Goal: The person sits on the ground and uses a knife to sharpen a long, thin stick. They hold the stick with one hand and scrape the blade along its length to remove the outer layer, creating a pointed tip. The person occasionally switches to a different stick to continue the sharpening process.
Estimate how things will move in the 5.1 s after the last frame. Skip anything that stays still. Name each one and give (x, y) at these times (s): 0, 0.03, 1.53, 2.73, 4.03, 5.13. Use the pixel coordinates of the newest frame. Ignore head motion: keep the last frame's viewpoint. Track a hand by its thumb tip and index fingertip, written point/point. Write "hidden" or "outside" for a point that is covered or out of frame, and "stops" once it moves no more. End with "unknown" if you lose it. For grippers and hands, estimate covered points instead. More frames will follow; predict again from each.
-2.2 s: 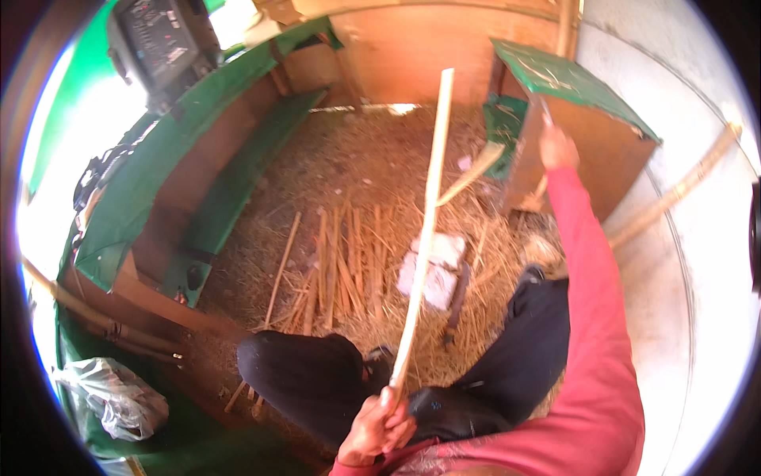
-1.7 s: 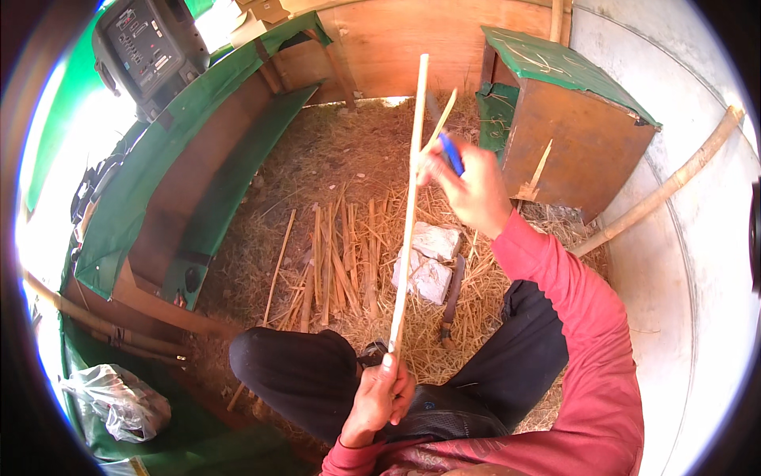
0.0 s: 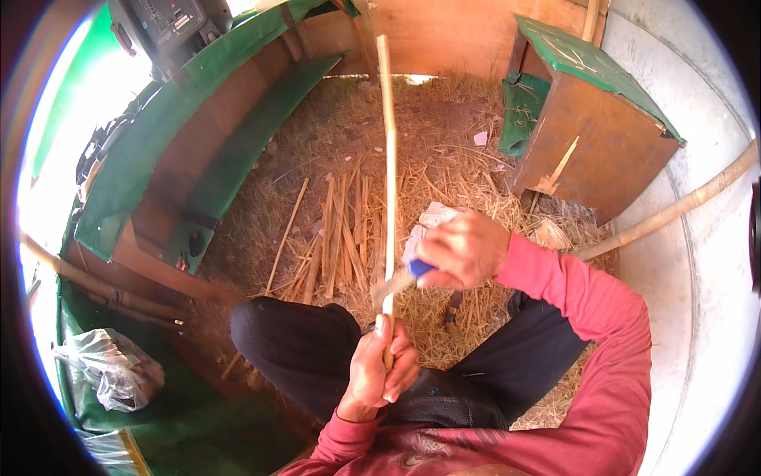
long thin bamboo stick: (391, 196) (381, 197) (385, 173) (433, 191) (372, 207) (400, 194)
blue-handled knife: (415, 270) (411, 280) (469, 177) (445, 150) (429, 261) (413, 225)
left hand: (375, 313)/(395, 350) (372, 313)/(394, 350) (399, 299)/(414, 320) (402, 328)/(408, 360) (359, 305)/(375, 350) (372, 315)/(387, 361)
right hand: (419, 284)/(427, 251) (416, 286)/(425, 253) (469, 186)/(477, 185) (463, 148)/(476, 145) (425, 270)/(440, 240) (421, 226)/(440, 215)

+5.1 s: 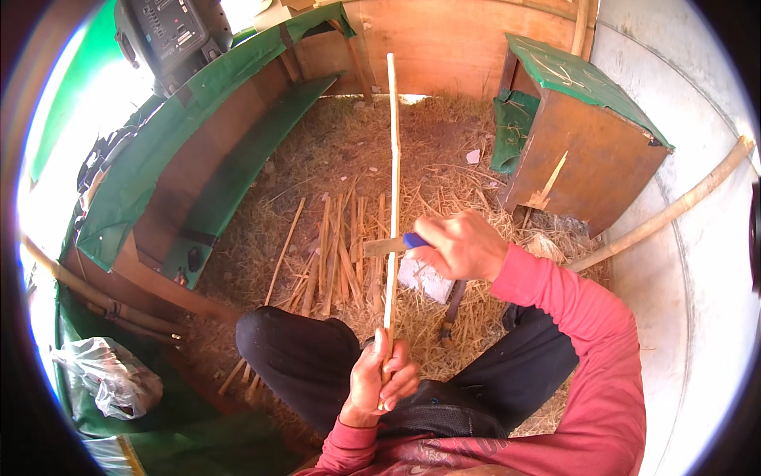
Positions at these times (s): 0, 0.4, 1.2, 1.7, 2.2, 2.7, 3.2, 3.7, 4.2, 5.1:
long thin bamboo stick: (395, 212) (401, 219) (425, 227) (353, 201) (424, 207) (391, 201) (369, 209) (406, 229) (421, 221) (395, 209)
blue-handled knife: (408, 242) (421, 173) (461, 152) (413, 231) (493, 127) (403, 252) (416, 255) (420, 181) (453, 160) (424, 260)
left hand: (370, 327)/(385, 370) (381, 340)/(392, 382) (393, 351)/(400, 390) (362, 307)/(386, 318) (399, 342)/(414, 367) (388, 320)/(399, 345) (375, 326)/(389, 351) (392, 347)/(398, 375) (407, 353)/(407, 379) (417, 315)/(409, 327)
right hand: (415, 242)/(433, 232) (417, 185)/(440, 171) (440, 157)/(443, 162) (415, 237)/(419, 225) (485, 137)/(496, 138) (407, 243)/(418, 224) (415, 246)/(424, 233) (416, 193)/(424, 184) (424, 182)/(432, 180) (427, 268)/(431, 248)

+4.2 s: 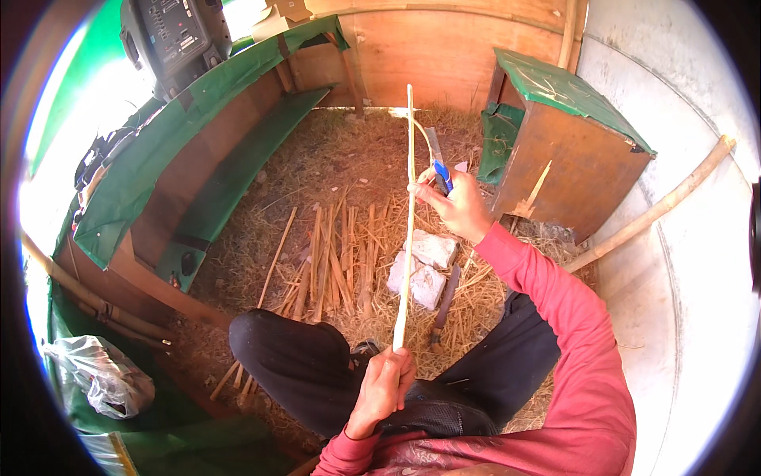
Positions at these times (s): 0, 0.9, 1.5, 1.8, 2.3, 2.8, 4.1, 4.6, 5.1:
long thin bamboo stick: (410, 224) (387, 212) (371, 224) (406, 228) (407, 233) (436, 234) (362, 213) (370, 222) (377, 217)
blue-handled knife: (440, 168) (413, 259) (418, 245) (415, 205) (460, 182) (472, 167) (388, 262) (400, 209) (398, 263)
left hand: (398, 348)/(399, 373) (407, 310)/(400, 321) (401, 330)/(389, 335) (417, 350)/(405, 354) (423, 360)/(407, 364) (426, 366)/(410, 367) (373, 304)/(385, 310) (367, 309)/(385, 323) (372, 321)/(392, 332)
right hand: (413, 188)/(420, 187) (416, 266)/(419, 248) (417, 243)/(426, 232) (417, 225)/(429, 211) (431, 206)/(442, 193) (449, 170)/(452, 181) (395, 275)/(396, 257) (420, 215)/(428, 204) (402, 255)/(406, 241)

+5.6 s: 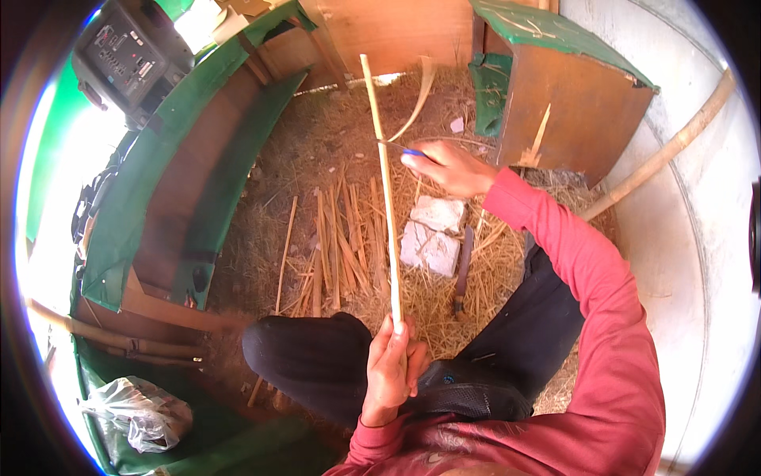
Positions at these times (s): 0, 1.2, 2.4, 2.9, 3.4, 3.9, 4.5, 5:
long thin bamboo stick: (388, 200) (400, 203) (293, 237) (383, 221) (288, 261) (375, 228) (354, 274) (431, 259)
blue-handled knife: (410, 152) (411, 166) (432, 149) (396, 173) (558, 111) (393, 182) (439, 171) (444, 131)
left hand: (396, 318)/(414, 334) (400, 323)/(414, 340) (328, 347)/(348, 353) (391, 345)/(406, 358) (321, 392)/(334, 391) (393, 367)/(403, 376) (348, 386)/(365, 397) (399, 399)/(406, 411)
right hand: (409, 162)/(423, 161) (419, 168)/(429, 158) (439, 154)/(446, 146) (407, 179)/(411, 164) (531, 113)/(536, 111) (403, 195)/(404, 176) (440, 175)/(445, 169) (446, 145)/(459, 140)

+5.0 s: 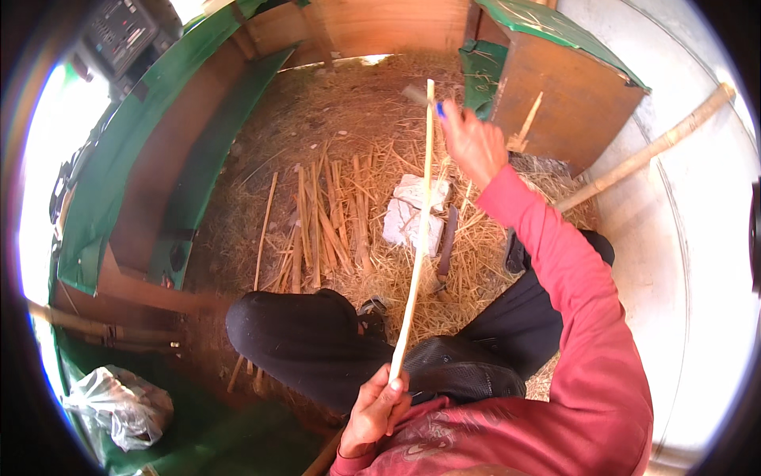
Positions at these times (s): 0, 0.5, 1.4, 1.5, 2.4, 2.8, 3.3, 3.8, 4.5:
long thin bamboo stick: (423, 232) (398, 203) (390, 132) (391, 133) (391, 113) (340, 150) (450, 142) (372, 102) (339, 143)
blue-handled knife: (438, 107) (483, 90) (419, 228) (420, 225) (412, 190) (457, 111) (473, 60) (415, 185) (479, 91)
left hand: (394, 378)/(401, 391) (375, 364)/(386, 369) (403, 256)/(426, 263) (403, 255)/(426, 264) (410, 254)/(418, 240) (358, 265)/(385, 245) (440, 302)/(462, 301) (390, 245)/(402, 227) (356, 286)/(377, 263)
right hand: (440, 120)/(452, 117) (476, 94)/(482, 96) (421, 234)/(418, 208) (420, 226)/(419, 200) (414, 192)/(418, 171) (448, 115)/(455, 106) (469, 65)/(477, 74) (416, 200)/(417, 177) (473, 94)/(481, 91)

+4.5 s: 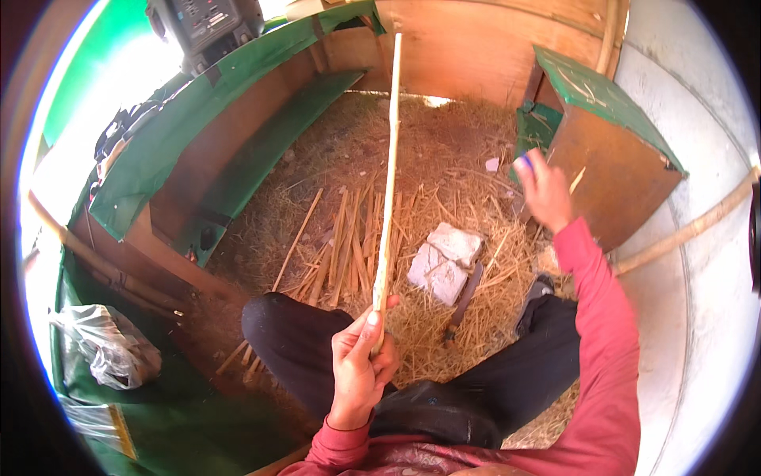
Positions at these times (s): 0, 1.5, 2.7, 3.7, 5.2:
long thin bamboo stick: (390, 188) (452, 214) (433, 209) (437, 237) (436, 286)
blue-handled knife: (524, 162) (490, 171) (552, 132) (476, 195) (512, 148)
left hand: (373, 315)/(397, 300) (422, 347)/(438, 335) (402, 340)/(407, 320) (384, 367)/(404, 350) (368, 402)/(386, 388)
right hand: (518, 164)/(526, 162) (464, 175)/(470, 171) (547, 137)/(553, 146) (469, 194)/(482, 185) (516, 154)/(515, 166)

